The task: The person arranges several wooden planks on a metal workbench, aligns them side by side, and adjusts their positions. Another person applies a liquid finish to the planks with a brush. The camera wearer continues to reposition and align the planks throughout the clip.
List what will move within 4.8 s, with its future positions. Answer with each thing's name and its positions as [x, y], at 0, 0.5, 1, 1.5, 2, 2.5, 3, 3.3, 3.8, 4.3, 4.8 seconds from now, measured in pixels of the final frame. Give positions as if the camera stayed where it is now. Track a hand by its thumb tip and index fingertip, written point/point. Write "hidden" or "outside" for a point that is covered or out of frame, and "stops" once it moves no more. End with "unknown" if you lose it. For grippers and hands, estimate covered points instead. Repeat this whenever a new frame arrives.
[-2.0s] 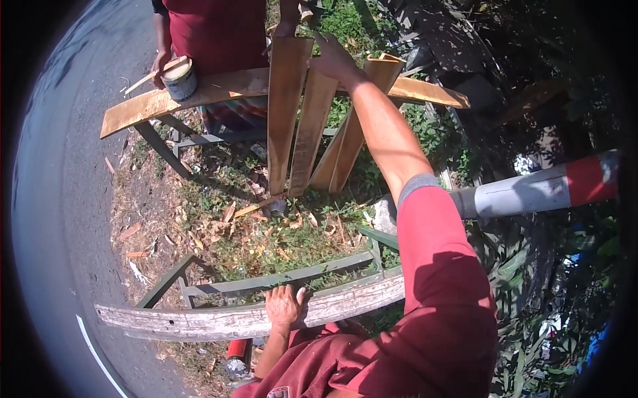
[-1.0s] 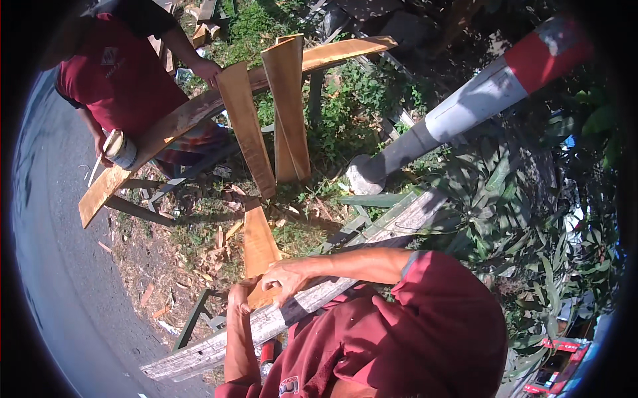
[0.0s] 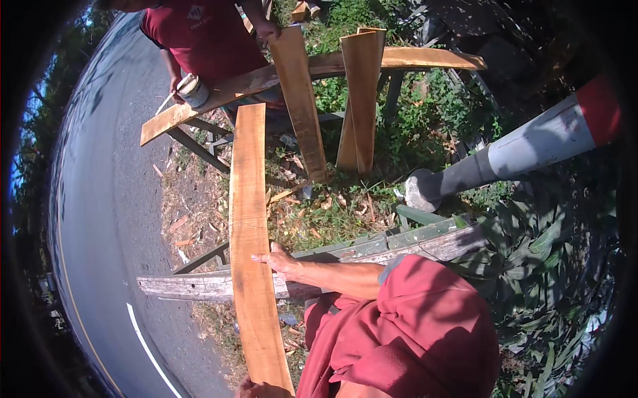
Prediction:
long orange wooden plank: [251, 254] [262, 188] [256, 184] stops
wooden plank with dark stain: [302, 109] [302, 109] [311, 97] [271, 106] [197, 231] [252, 192] [302, 190] [303, 179] [306, 171] [298, 167] [298, 167]
narrow orange wooden plank: [348, 134] [348, 134] [348, 134] [348, 134] [348, 134] [348, 134] [348, 134] [348, 134] [348, 134] [348, 134] [355, 107]
left hand: [260, 380]/[259, 369] [287, 303]/[259, 296] [291, 303]/[260, 296] [189, 243]/[155, 223] unknown
right hand: [252, 257]/[257, 248] [260, 172]/[271, 167] [306, 78]/[318, 63] [282, 134]/[281, 121] [216, 247]/[196, 233] [261, 225]/[248, 221] [327, 182]/[321, 166] [305, 156]/[318, 159] [300, 148]/[320, 148] [347, 74]/[358, 52] [377, 50]/[373, 32]

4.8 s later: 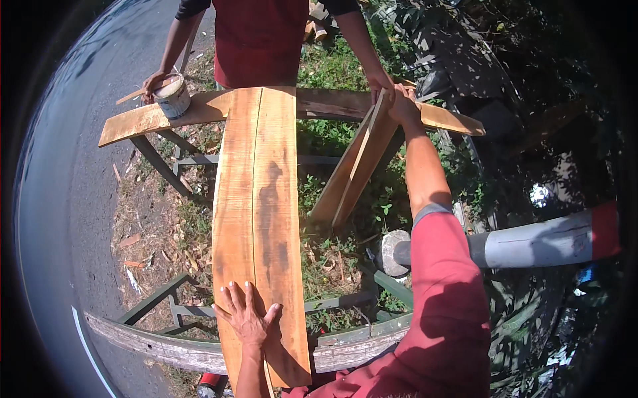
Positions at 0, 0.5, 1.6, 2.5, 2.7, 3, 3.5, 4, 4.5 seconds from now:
wide orange wooden plank: [361, 159] [366, 156] [368, 192] [350, 246] [349, 267] [349, 277] [363, 281] [354, 280] [339, 290]
narrow orange wooden plank: [349, 164] [350, 159] [379, 197] [364, 246] [368, 265] [379, 283] [391, 283] [396, 288] [407, 293]
left hand: [278, 308]/[246, 285] [279, 310]/[247, 289] [273, 305]/[241, 284] [325, 268]/[338, 268] [349, 268]/[362, 272] [355, 293]/[357, 288] [365, 299]/[369, 291] [350, 294]/[351, 288] [343, 310]/[345, 304]
right hand: [393, 105]/[395, 83] [399, 108]/[404, 70] [407, 175]/[414, 148] [386, 242]/[389, 231] [373, 301]/[369, 288] [397, 310]/[402, 290] [418, 296]/[410, 289] [421, 302]/[422, 302] [355, 261]/[355, 262]

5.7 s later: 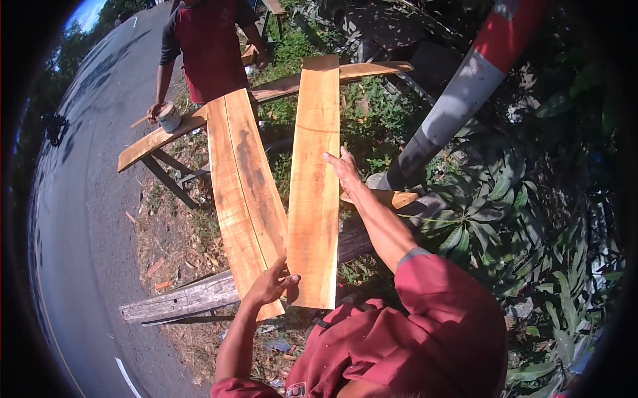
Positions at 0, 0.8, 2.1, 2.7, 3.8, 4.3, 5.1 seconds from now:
wide orange wooden plank: [315, 179] [285, 175] stops
narrow orange wooden plank: [387, 199] [387, 199] [362, 206] [382, 187] [327, 172] stops
leafy mango branch: hidden hidden hidden hidden [470, 211] [470, 211] [467, 252]
left hand: [293, 278]/[281, 257] [264, 231]/[239, 225] [265, 232]/[240, 227] [297, 242]/[284, 220] [296, 240]/[290, 217] [359, 234]/[347, 222] [373, 228]/[367, 217]
right hand: [318, 157]/[326, 149] [296, 178]/[295, 169] [354, 204]/[367, 203] [397, 196]/[404, 205] [330, 173]/[338, 172] [362, 219]/[362, 220] [456, 320]/[456, 321]

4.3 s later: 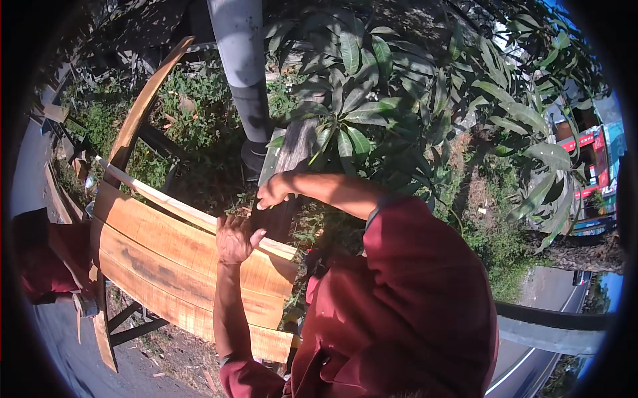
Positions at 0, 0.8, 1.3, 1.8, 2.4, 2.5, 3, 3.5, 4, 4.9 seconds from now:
narrow orange wooden plank: [194, 215] [201, 202] [202, 199] [199, 201] [195, 203] [195, 203] [195, 203] [195, 203] [187, 203] [196, 188]
leafy mango branch: [344, 114] [377, 140] [376, 130] [350, 120] [365, 96] [383, 90] [428, 145] stops
left hand: [267, 229]/[250, 227] [277, 202]/[264, 197] [299, 217]/[281, 196] [304, 230]/[308, 219] [305, 231]/[305, 218] [305, 231]/[306, 218] [311, 237]/[304, 213] [302, 265]/[285, 253] [275, 262]/[252, 253] [261, 261]/[235, 255]
right hand: [259, 209]/[263, 205] [424, 194]/[424, 194] [439, 172]/[438, 170] [315, 133]/[318, 141] [351, 121]/[349, 121] [386, 124]/[384, 123] [351, 172]/[370, 173] [295, 193]/[296, 191] [284, 200]/[287, 187] [281, 198]/[285, 191]

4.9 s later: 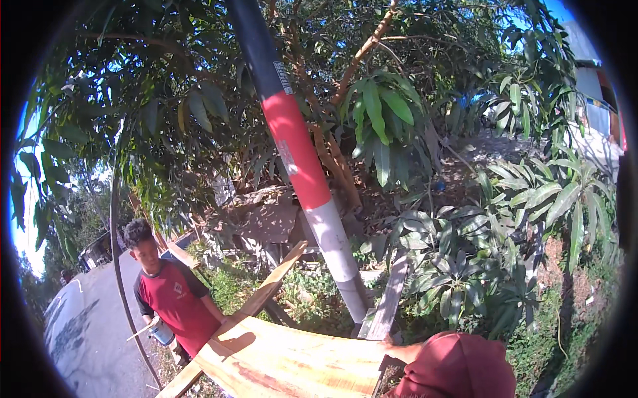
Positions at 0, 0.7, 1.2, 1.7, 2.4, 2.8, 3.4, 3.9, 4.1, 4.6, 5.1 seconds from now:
narrow orange wooden plank: [304, 345] [304, 329] stops
left hand: [340, 385]/[322, 380] outside outside outside unknown
right hand: [371, 358]/[375, 354] [368, 333]/[370, 332] outside/[361, 387] outside outside unknown

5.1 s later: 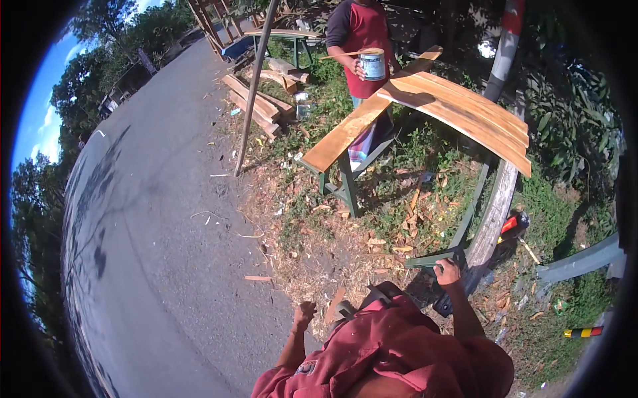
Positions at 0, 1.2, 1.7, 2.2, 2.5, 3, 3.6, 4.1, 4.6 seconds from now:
small open tin can: [372, 66] hidden [362, 112] [364, 102] [363, 103] [401, 102] [472, 122] [490, 135] [496, 127]
flat wooden applicator stick: [347, 54] [329, 100] [320, 113] [354, 79] [373, 86] [434, 93] [489, 133] [516, 142] [513, 131]
left hand: [315, 304]/[316, 306] [364, 130]/[339, 125] [379, 111]/[346, 106] [378, 100]/[348, 91] [377, 99]/[349, 89] [408, 104]/[390, 84] [473, 127]/[472, 100] [491, 140]/[496, 116] [495, 132]/[498, 118]
right hand: [437, 269]/[439, 263] [357, 92]/[359, 85] [327, 100]/[330, 99] [353, 65]/[356, 66] [367, 70]/[365, 71] [414, 72]/[410, 72] [496, 107]/[495, 106] [515, 117]/[514, 115] [507, 115]/[506, 116]

